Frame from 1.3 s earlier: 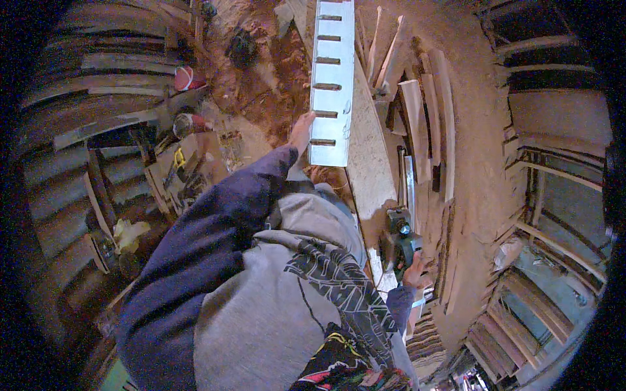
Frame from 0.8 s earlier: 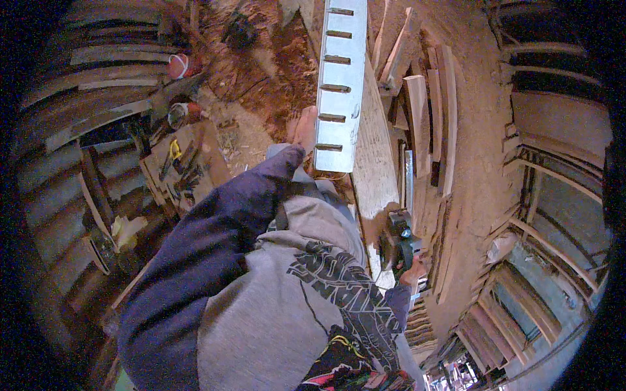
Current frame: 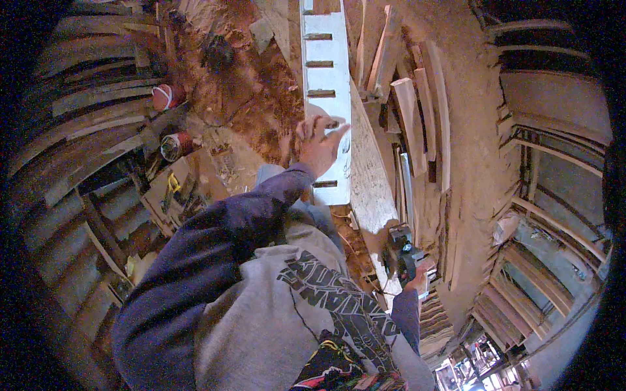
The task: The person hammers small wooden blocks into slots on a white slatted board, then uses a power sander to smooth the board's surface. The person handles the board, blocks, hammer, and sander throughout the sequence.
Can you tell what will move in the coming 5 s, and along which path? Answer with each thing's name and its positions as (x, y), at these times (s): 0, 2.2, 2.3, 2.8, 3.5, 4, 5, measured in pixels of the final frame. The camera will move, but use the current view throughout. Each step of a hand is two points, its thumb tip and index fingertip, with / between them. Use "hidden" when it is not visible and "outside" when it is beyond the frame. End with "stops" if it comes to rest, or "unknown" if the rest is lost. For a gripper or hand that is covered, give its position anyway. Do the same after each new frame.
white slotted wooden board: (326, 100) (334, 102) (355, 85) hidden (325, 120) (326, 105) (291, 25)
teal electric planer (power sander): (403, 254) (402, 254) (402, 254) (402, 245) (405, 249) (410, 265) (410, 265)
left hand: (338, 140)/(344, 128) (298, 1)/outside outside unknown
right hand: (421, 268)/(417, 268) (425, 260)/(420, 259) (425, 257)/(420, 256) (426, 249)/(421, 247) (429, 261)/(423, 258) (403, 180)/(379, 172) (340, 167)/(365, 112)

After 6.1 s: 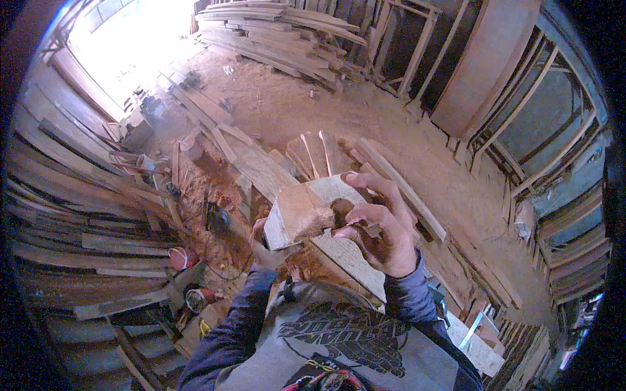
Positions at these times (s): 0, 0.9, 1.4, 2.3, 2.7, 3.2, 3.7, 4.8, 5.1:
white slotted wooden board: (308, 210) (362, 225) (342, 222) (310, 208) (300, 204) (348, 186) stops
teal electric planer (power sander): (429, 292) (429, 292) (429, 292) (429, 292) (429, 292) (429, 292) (418, 290) (370, 283) (365, 286)
white power cord: hidden hidden hidden (412, 352) (412, 352) (412, 352) (412, 352) (351, 320) (344, 324)
left hand: (301, 246)/(273, 221) (316, 224)/(328, 211) (330, 239)/(346, 215) (279, 213)/(306, 189) (272, 207)/(298, 184) (415, 319)/(413, 307) (445, 312)/(430, 312) (355, 282)/(362, 287) (347, 286)/(353, 286)
right hand: (334, 236)/(352, 214) (396, 273)/(413, 251) (380, 295)/(393, 285) (341, 347)/(344, 348) (383, 364)/(387, 364) (455, 356)/(461, 357) (458, 356)/(459, 361) (405, 287)/(406, 282) (396, 288)/(394, 284)

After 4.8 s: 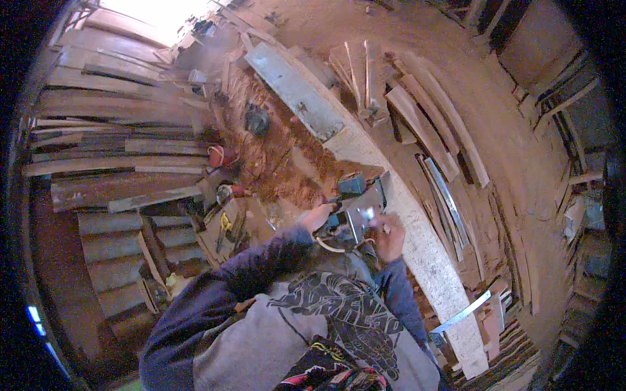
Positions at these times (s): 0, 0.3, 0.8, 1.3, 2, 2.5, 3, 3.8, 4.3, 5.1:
teal electric planer (power sander): (354, 210) (355, 213) (346, 214) (350, 210) (349, 210) (349, 209) (349, 208) (379, 207) (387, 190) (383, 172)
white power cord: (331, 247) (329, 251) (316, 253) (310, 252) (302, 251) (302, 251) (301, 250) hidden hidden hidden
small white wax piece: (368, 213) (363, 219) (372, 192) (341, 213) (390, 177) (378, 192) (387, 172) (452, 293) hidden hidden
left hand: (335, 205)/(343, 212) (333, 209)/(342, 210) (326, 213)/(334, 207) (319, 213)/(331, 213) (320, 210)/(327, 204) (325, 210)/(328, 204) (322, 210)/(327, 205) (379, 199)/(379, 202) (400, 213)/(400, 206) (344, 175)/(351, 165)
right hand: (371, 220)/(372, 214) (369, 220)/(367, 215) (368, 213)/(368, 207) (359, 223)/(357, 210) (387, 192)/(388, 189) (384, 193)/(384, 192) (386, 185)/(387, 183) (448, 282)/(452, 288) (445, 255)/(454, 257) (378, 186)/(391, 184)

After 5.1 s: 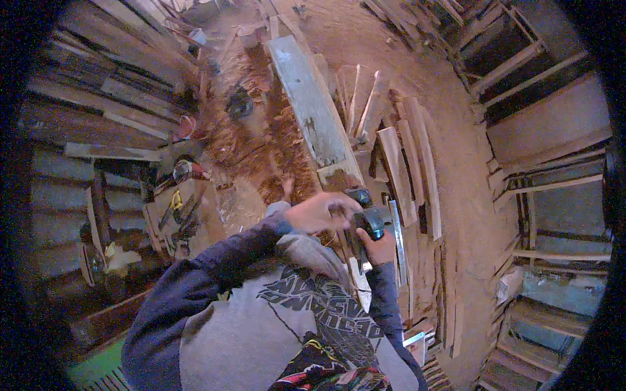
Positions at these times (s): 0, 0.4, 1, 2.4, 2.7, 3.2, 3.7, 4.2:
teal electric planer (power sander): (364, 215) (354, 177) (321, 111) (336, 121) (326, 110) (306, 72) (285, 34) (317, 116)
white power cord: hidden hidden hidden (317, 191) (309, 160) (300, 132) (339, 205) (314, 226)
left hand: (348, 225)/(355, 215) (251, 279)/(294, 290) (220, 112)/(267, 89) (330, 110)/(316, 102) (309, 103)/(314, 95) (278, 80)/(275, 78) (326, 207)/(333, 212) (275, 214)/(276, 213)
right hand: (359, 230)/(369, 229) (361, 193)/(369, 183) (333, 98)/(340, 93) (347, 139)/(353, 141) (334, 118)/(341, 124) (317, 76)/(325, 80) (290, 26)/(297, 37) (334, 109)/(335, 118)

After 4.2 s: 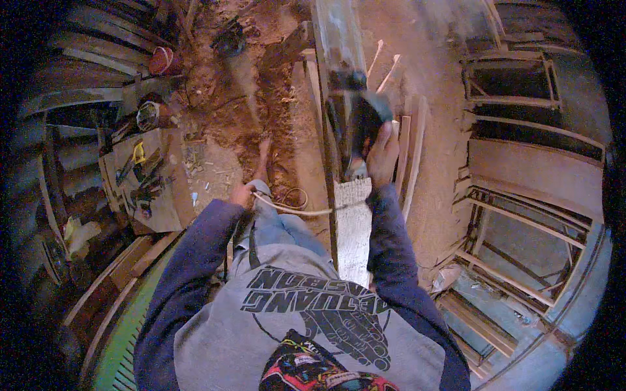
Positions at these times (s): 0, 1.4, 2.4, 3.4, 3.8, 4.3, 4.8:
teal electric planer (power sander): (356, 117) (353, 117) (338, 2) (361, 49) (353, 9) (372, 190) (360, 40)
white power cord: (298, 212) (274, 201) (286, 136) (287, 176) (292, 150) (293, 208) (289, 170)
left hand: (257, 192)/(258, 190) (243, 170)/(244, 162) (240, 148)/(240, 141) (243, 162)/(246, 156) (241, 147)/(242, 142) (268, 179)/(272, 173) (244, 157)/(248, 152)
right hand: (384, 123)/(375, 127) (375, 139)/(374, 130) outside (389, 61)/(389, 60) (371, 2)/(375, 13) (391, 219)/(389, 207) (386, 39)/(388, 42)

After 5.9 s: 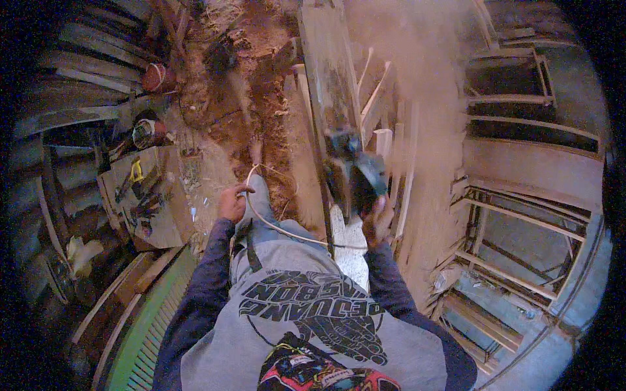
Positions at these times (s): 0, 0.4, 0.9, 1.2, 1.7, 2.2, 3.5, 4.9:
teal electric planer (power sander): (356, 174) (324, 14) (341, 137) (346, 196) (325, 17) (363, 145) (357, 36) (338, 9)
white power cord: (286, 233) (286, 170) (265, 224) (282, 236) (286, 169) (276, 221) (295, 183) (293, 175)
left hand: (240, 200)/(252, 190) (229, 184)/(237, 173) (229, 195)/(236, 187) (238, 207)/(249, 200) (231, 191)/(238, 180) (236, 195)/(246, 187) (233, 181)/(242, 170) (239, 187)/(249, 175)
right hand: (379, 194)/(372, 189) (347, 5)/(349, 17) (366, 157)/(362, 153) (367, 222)/(363, 214) (345, 2)/(348, 8) (385, 165)/(387, 155) (377, 29)/(384, 31) outside/(361, 9)

